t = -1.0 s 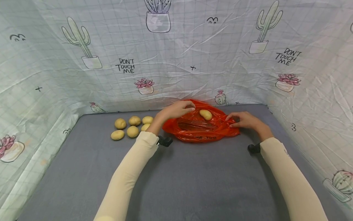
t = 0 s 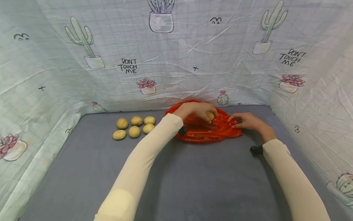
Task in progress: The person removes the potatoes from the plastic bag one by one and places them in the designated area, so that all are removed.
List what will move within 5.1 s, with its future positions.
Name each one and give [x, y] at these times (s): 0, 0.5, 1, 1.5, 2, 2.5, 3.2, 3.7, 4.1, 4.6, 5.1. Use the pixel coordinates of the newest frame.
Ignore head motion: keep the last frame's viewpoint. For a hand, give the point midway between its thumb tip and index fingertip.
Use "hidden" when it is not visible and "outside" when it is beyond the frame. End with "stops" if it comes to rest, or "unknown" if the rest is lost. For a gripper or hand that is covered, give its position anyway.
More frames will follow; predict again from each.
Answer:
yellow potato: [210, 115] [209, 117] [207, 120] [207, 122] [210, 123] [211, 122] [207, 120] [208, 117] [205, 117] [202, 120] [198, 120]
left hand: [213, 120] [212, 118] [213, 120] [215, 123] [218, 123] [220, 122] [215, 120] [213, 121] [209, 121] [207, 123] [202, 122]

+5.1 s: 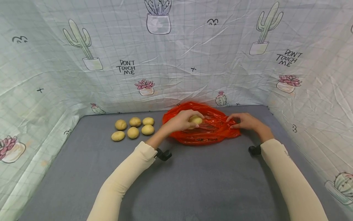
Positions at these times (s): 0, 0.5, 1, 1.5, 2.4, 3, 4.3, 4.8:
yellow potato: [196, 121] [188, 123] [183, 124] [178, 124] [170, 126] [165, 126] [148, 130] [144, 132]
left hand: [200, 123] [193, 125] [188, 125] [182, 125] [174, 127] [168, 127] [151, 132] [148, 133]

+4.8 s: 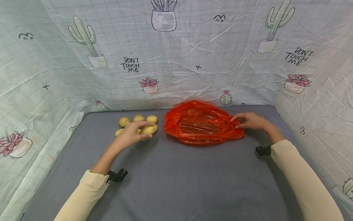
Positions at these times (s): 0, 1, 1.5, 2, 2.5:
yellow potato: [148, 130] [147, 134] [145, 136] [141, 139] [137, 140]
left hand: [152, 132] [151, 136] [149, 138] [144, 141] [139, 143]

